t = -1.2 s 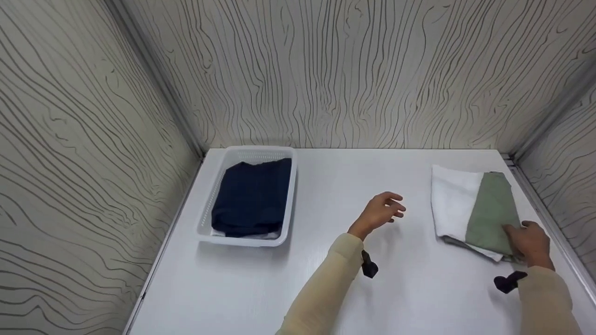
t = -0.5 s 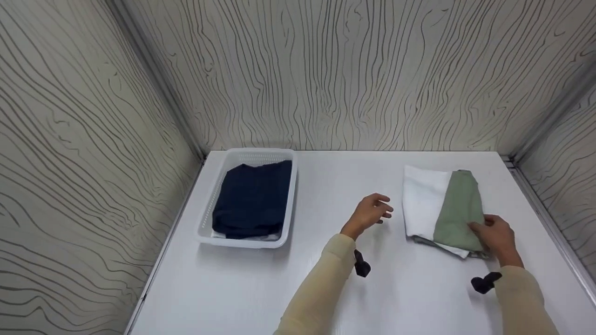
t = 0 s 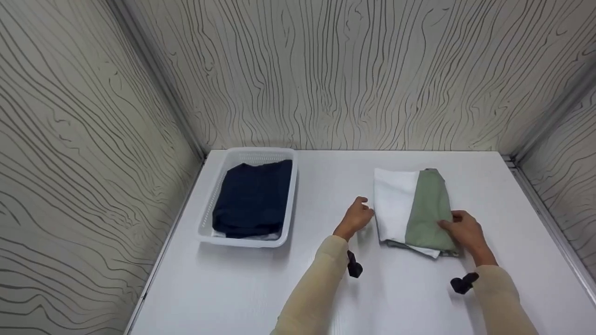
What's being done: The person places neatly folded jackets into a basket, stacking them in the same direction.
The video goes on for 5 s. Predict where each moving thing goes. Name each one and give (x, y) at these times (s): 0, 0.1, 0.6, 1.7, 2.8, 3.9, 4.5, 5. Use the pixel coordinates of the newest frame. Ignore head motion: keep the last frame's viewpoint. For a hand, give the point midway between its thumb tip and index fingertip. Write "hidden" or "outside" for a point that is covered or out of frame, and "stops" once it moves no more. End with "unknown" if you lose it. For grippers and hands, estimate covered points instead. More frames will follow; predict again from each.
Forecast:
folded green and white jacket: (414, 210) (409, 210) (394, 213) (381, 220) (375, 210) (360, 193) (343, 188) (318, 185)
left hand: (377, 213) (372, 212) (364, 216) (361, 211) (359, 206) (344, 189) (325, 184) (302, 183)
right hand: (454, 225) (449, 224) (432, 223) (408, 216) (404, 208) (391, 191) (374, 186) (350, 184)

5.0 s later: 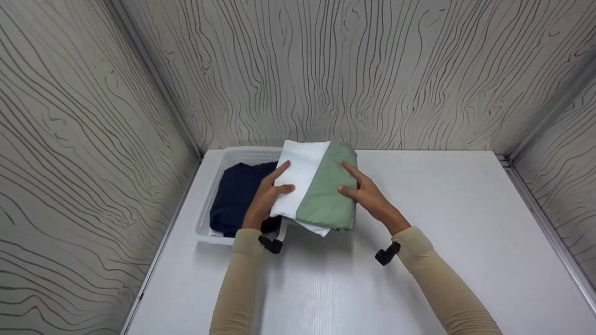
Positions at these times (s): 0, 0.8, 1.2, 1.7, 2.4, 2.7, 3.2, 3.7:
folded green and white jacket: (316, 184) (285, 184) (273, 184) (259, 187) (249, 190) (247, 192) (251, 193) hidden
left hand: (300, 182) (269, 182) (259, 183) (247, 186) (233, 191) stops
right hand: (347, 183) (316, 181) (306, 180) (293, 182) (281, 186) (280, 188) (284, 199) unknown

